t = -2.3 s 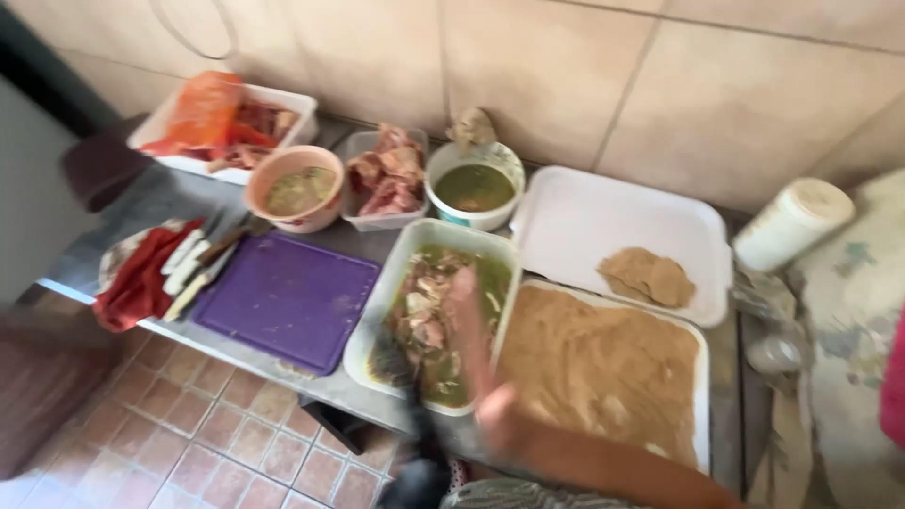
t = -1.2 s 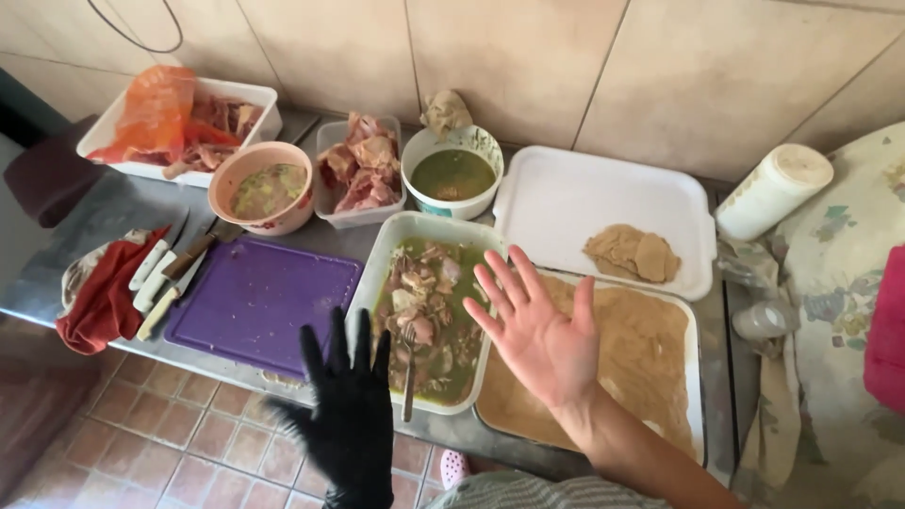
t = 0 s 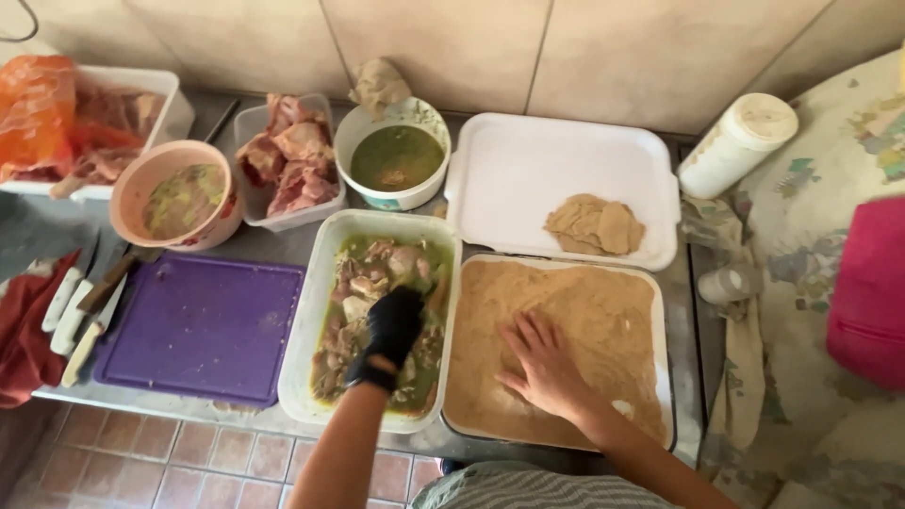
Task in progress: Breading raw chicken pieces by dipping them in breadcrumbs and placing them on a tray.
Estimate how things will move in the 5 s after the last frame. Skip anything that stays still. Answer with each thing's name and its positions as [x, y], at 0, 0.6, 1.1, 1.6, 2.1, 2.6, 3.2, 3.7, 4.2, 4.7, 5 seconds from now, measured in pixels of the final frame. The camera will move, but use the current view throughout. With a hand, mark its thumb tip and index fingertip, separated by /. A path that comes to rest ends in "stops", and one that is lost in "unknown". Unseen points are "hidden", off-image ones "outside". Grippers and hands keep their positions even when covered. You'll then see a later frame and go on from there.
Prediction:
metal fork: hidden [377, 323] [365, 321] [331, 328] [316, 331] [331, 337] [336, 325] [321, 319] [347, 334] [327, 329] [328, 328]
long chicken fillet: [399, 310] [402, 292] [394, 290] [367, 280] [350, 280] [351, 290] [358, 283] [349, 269] [367, 294] [353, 281] [352, 279]
left hand: [412, 308]/[415, 297] [358, 356]/[363, 334] [344, 358]/[349, 339] [314, 358]/[319, 338] [303, 358]/[307, 338] [323, 358]/[323, 344] [333, 351]/[330, 337] [315, 343]/[316, 328] [338, 358]/[340, 344] [320, 357]/[320, 339] [317, 361]/[318, 342]
right hand: [495, 375]/[501, 328] [516, 402]/[505, 388] [487, 405]/[473, 350] [513, 396]/[519, 348] stops

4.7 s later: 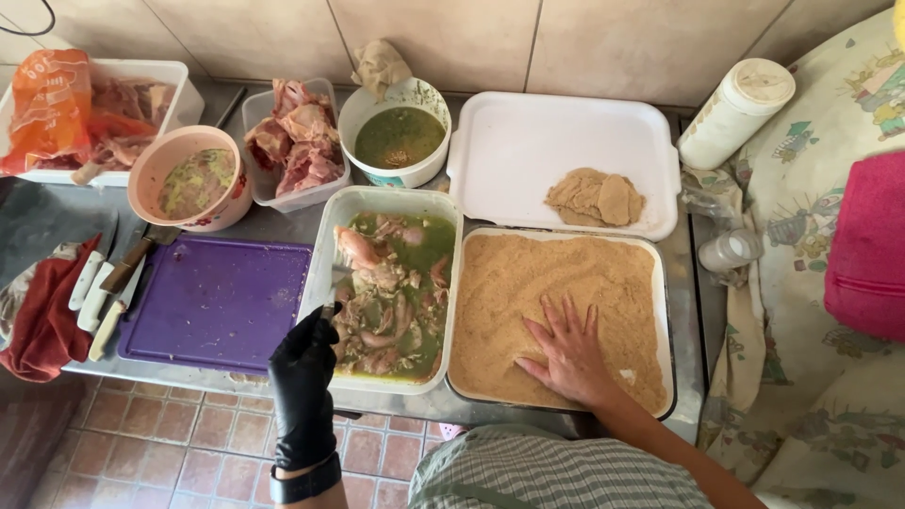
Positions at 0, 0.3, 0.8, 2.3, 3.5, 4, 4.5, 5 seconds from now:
metal fork: [334, 290] [334, 287] [374, 286] [520, 287] hidden hidden [499, 287] [484, 335]
long chicken fillet: [358, 249] [356, 246] [407, 243] [541, 291] hidden [549, 260] [531, 266] [511, 288]
left hand: [328, 321]/[328, 305] [325, 323]/[326, 306] [359, 333]/[362, 308] [512, 294]/[510, 292] [541, 249]/[535, 244] [538, 234]/[533, 237] [480, 315]/[483, 299] [473, 371]/[471, 350]
right hand: [518, 363]/[523, 318] [517, 363]/[523, 318] [527, 372]/[541, 324] [586, 313]/[591, 318] [498, 339]/[492, 296] [518, 331]/[516, 310] [576, 263]/[560, 249] [505, 275]/[535, 252]

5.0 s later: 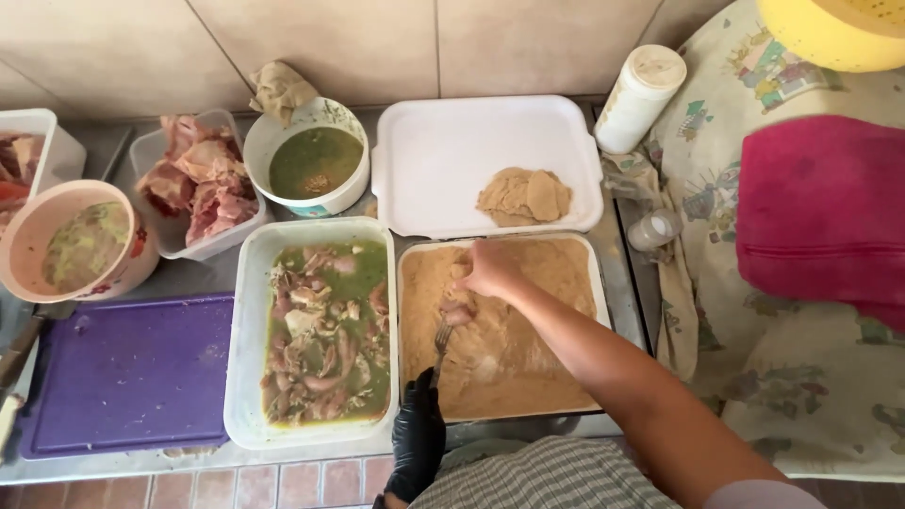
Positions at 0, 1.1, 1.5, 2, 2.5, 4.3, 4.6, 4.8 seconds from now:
metal fork: [440, 352] [330, 346] [301, 331] stops
long chicken fillet: [458, 300] [534, 340] [530, 340] [526, 341] [521, 342] [523, 333] [523, 333] hidden
left hand: [434, 391]/[428, 369] [320, 392]/[319, 363] [298, 369]/[292, 349] stops
right hand: [450, 289]/[476, 260] [574, 353]/[569, 342] [539, 309]/[547, 279] [472, 341]/[507, 290] [523, 334]/[537, 309] [511, 289]/[539, 251] [506, 303]/[516, 278] [499, 364]/[503, 357]

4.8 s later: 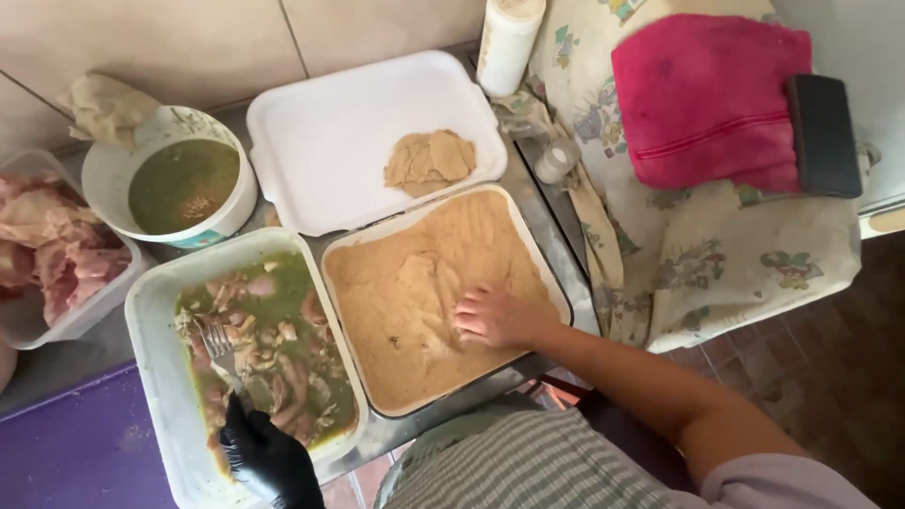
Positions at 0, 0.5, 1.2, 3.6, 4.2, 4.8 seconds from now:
metal fork: [231, 372] [211, 398] hidden hidden [258, 380] [258, 380]
long chicken fillet: hidden hidden hidden hidden [483, 285] [465, 267]
left hand: [248, 416]/[234, 397] [231, 446]/[215, 419] [294, 323]/[294, 308] unknown
right hand: [455, 332]/[456, 324] [391, 351]/[392, 349] [435, 370]/[424, 364] [434, 300]/[440, 247] [493, 283]/[491, 271] [461, 369]/[446, 287]

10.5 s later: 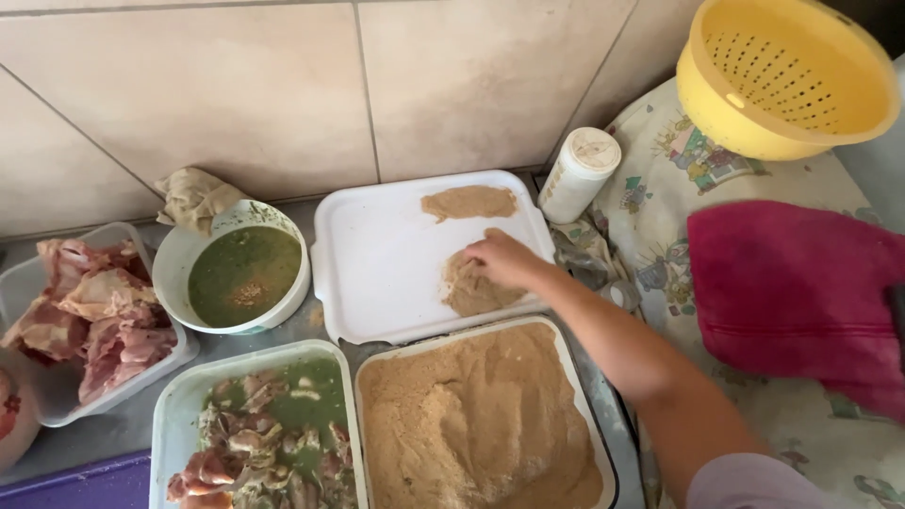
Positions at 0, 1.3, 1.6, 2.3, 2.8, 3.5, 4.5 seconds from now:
wide chicken fillet: [447, 431] [447, 431] [447, 431] [448, 433] [467, 441] [449, 470] [449, 470]
folded pink chicken piece: hidden hidden [205, 482] [220, 472] stops
breaded chicken cutlet: [472, 276] [387, 228] [381, 224] stops
right hand: [473, 277]/[462, 268] [428, 232]/[432, 222] [425, 369]/[409, 341] [448, 428]/[467, 418] [486, 426]/[487, 413] [502, 449]/[516, 400] [448, 412]/[439, 373]

